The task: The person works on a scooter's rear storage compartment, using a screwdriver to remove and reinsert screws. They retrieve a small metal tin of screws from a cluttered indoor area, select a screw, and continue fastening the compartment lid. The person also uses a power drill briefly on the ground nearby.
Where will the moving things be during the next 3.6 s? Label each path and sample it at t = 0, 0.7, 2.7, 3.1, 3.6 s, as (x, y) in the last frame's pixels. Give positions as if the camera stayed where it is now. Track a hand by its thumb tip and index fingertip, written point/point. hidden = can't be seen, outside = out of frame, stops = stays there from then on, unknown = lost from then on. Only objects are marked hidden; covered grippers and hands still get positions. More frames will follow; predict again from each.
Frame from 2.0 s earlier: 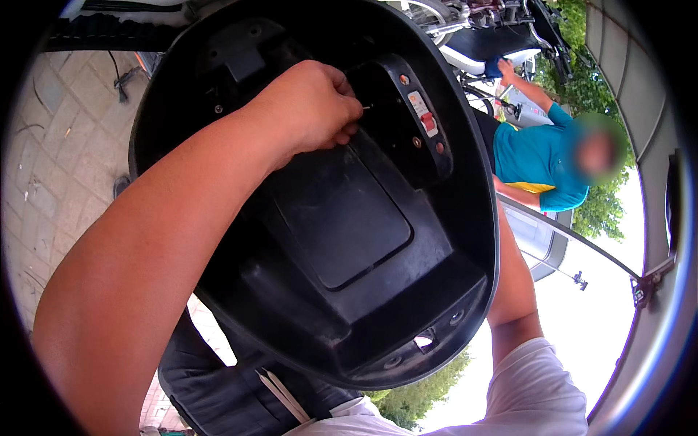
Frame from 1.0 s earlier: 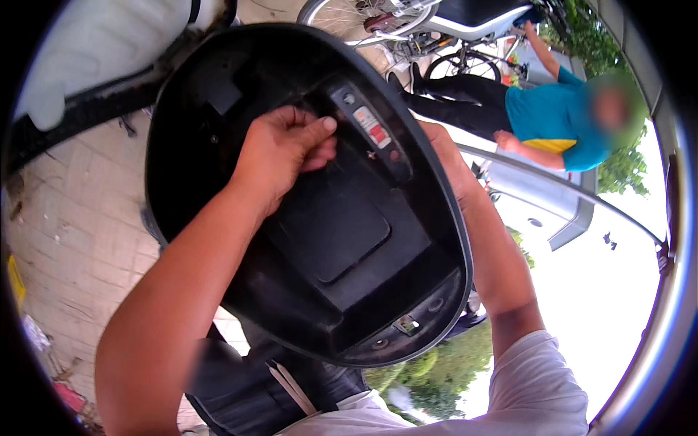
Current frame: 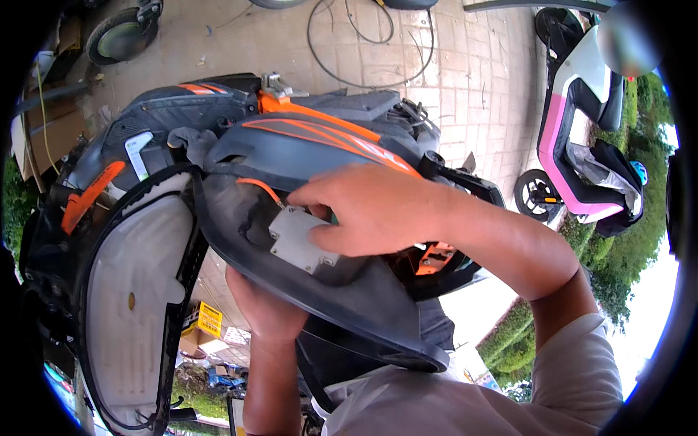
black plastic scooter storage tub: (318, 272) (319, 276) (330, 261) stops
green-handled screwdriver: (350, 227) (345, 230) (296, 343) hidden hidden
left hand: (223, 254)/(265, 211) (229, 276)/(296, 262) (287, 334)/(289, 321) (298, 361)/(295, 354) (262, 358)/(267, 349)
right hand: (325, 237)/(306, 208) (328, 255)/(319, 222) (294, 358)/(289, 324) (275, 213)/(280, 204) (246, 380)/(226, 354)

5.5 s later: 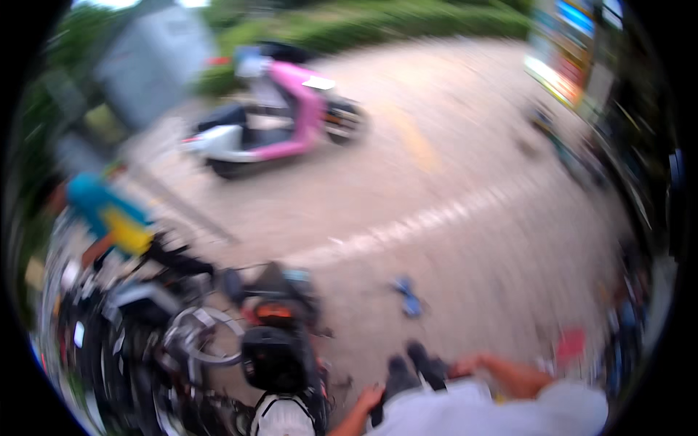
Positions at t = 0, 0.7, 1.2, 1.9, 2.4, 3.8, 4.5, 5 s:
left hand: (366, 396)/(360, 394) (453, 345)/(444, 345) (488, 272)/(484, 277) (568, 172)/(566, 175) (582, 191)/(579, 192) (648, 159)/(647, 161) (656, 183)/(656, 185) (655, 180)/(654, 182)
right hand: (430, 379)/(430, 379) (509, 371)/(489, 381) (569, 308)/(567, 313) unknown

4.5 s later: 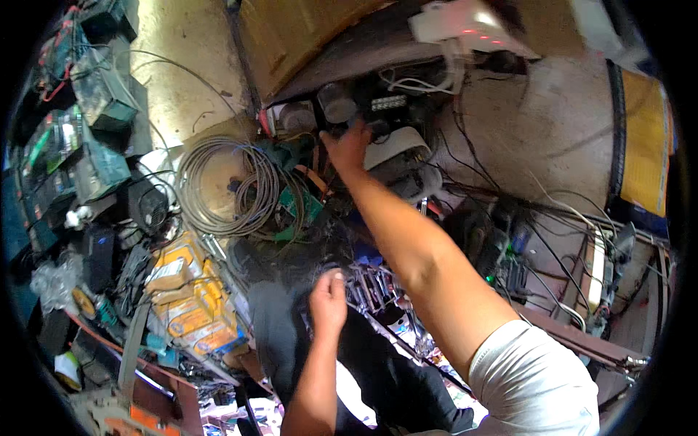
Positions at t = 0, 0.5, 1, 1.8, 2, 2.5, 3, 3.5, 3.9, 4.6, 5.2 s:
small clear plastic jar: (337, 104) (292, 141) (219, 191) stops
clear jar of screws: hidden hidden hidden hidden hidden (349, 99) (288, 167) (271, 245) (287, 243) (282, 237) (282, 238)
round silver metal lid: hidden hidden hidden hidden hidden (361, 96) (308, 160) (281, 241) (300, 239) (298, 232) (297, 233)
left hand: (339, 277)/(340, 273) (311, 251)/(307, 245) (255, 253)/(251, 247) (297, 242)/(294, 236) (305, 240)/(301, 234) (304, 236)/(308, 230) (256, 230)/(262, 216) (234, 245)/(255, 227) (257, 240)/(276, 226) (255, 235)/(273, 222) (253, 235)/(274, 222)
right hand: (323, 133)/(356, 115) (288, 159)/(311, 127) (275, 142)/(280, 139) (351, 88)/(360, 70) (358, 93)/(365, 73) (350, 118)/(364, 83) (302, 199)/(298, 134) (333, 133)/(338, 119) (344, 104)/(345, 96) (342, 105)/(341, 92) (342, 108)/(345, 98)

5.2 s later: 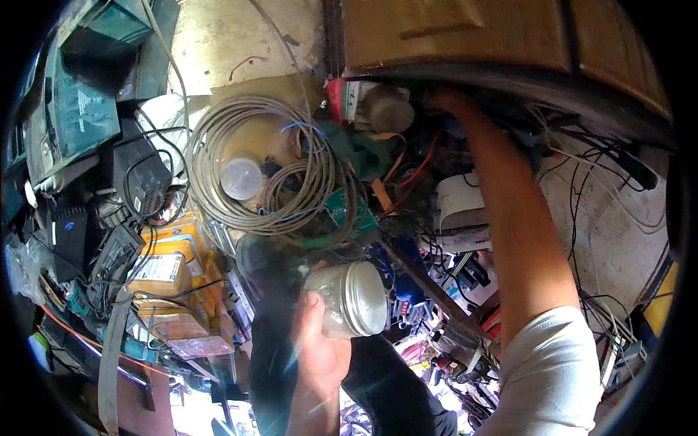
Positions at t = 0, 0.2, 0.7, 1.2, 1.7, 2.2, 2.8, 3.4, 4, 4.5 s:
small clear plastic jar: (241, 179) (241, 179) (241, 179) (241, 179) (241, 179) (241, 179) (241, 179) (234, 181) (476, 110) (649, 259)
clear jar of screws: (340, 300) (345, 301) (350, 301) (341, 297) (259, 299) (298, 305) (384, 328) (270, 363) (302, 340) outside
round silver metal lid: (365, 298) (370, 298) (371, 299) (354, 287) (254, 287) (295, 290) (391, 322) (266, 364) (301, 339) outside
cloudy jar with metal lid: hidden hidden (420, 101) (448, 123) (359, 301) (364, 354) (406, 175) (434, 103) stops
left hand: (299, 292)/(326, 265) (305, 294)/(331, 269) (309, 298)/(333, 270) (287, 306)/(319, 267) (203, 332)/(240, 264) (242, 328)/(290, 274) (336, 302)/(365, 290) (204, 353)/(235, 324) (230, 321)/(283, 295) outside
right hand: (419, 105)/(423, 93) (419, 109)/(425, 89) (415, 111)/(429, 93) (442, 154)/(470, 103) (374, 332)/(379, 250) (337, 390)/(361, 289) (411, 181)/(439, 167) (240, 199)/(237, 156) (475, 114)/(497, 112) outside/(350, 434)

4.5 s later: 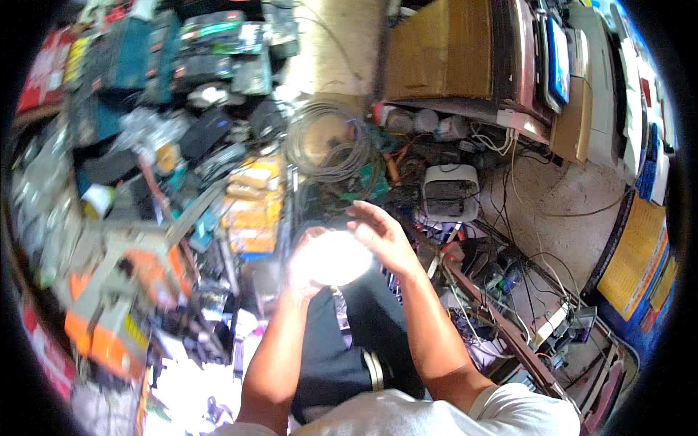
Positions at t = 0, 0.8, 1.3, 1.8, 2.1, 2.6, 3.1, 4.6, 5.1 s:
clear jar of screws: (330, 259) (321, 424) outside outside outside (311, 422) hidden (307, 417) (300, 404)
round silver metal lid: (336, 257) (325, 413) outside outside outside (309, 422) hidden (299, 420) (293, 399)
left hand: (302, 234)/(324, 232) (302, 420)/(306, 406) (280, 432)/(280, 428) outside outside/(294, 434) (312, 420)/(304, 418) outside/(318, 433) (304, 419)/(303, 418) (296, 406)/(295, 405)
right hand: (357, 228)/(355, 207) outside/(300, 418) outside outside outside (311, 433)/(311, 432) outside (300, 422)/(297, 420) (295, 401)/(291, 400)

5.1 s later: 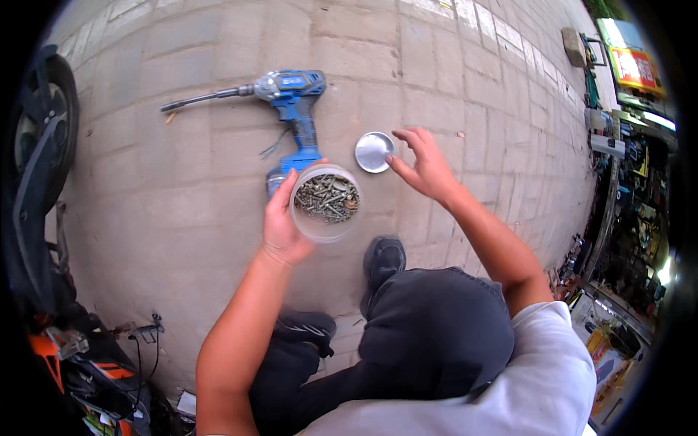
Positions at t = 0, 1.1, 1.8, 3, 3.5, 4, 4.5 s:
clear jar of screws: (325, 203) (378, 202) stops
left hand: (291, 169)/(325, 161) (368, 213)/(369, 196) (377, 225)/(375, 208) (375, 225)/(376, 211) (360, 217)/(363, 210) (359, 216)/(363, 233) (356, 215)/(360, 232)
right hand: (396, 165)/(398, 138) (386, 230)/(393, 208) (390, 215)/(393, 214) (384, 215)/(389, 212) (385, 207)/(388, 203) (394, 222)/(395, 217) (385, 209)/(387, 207)

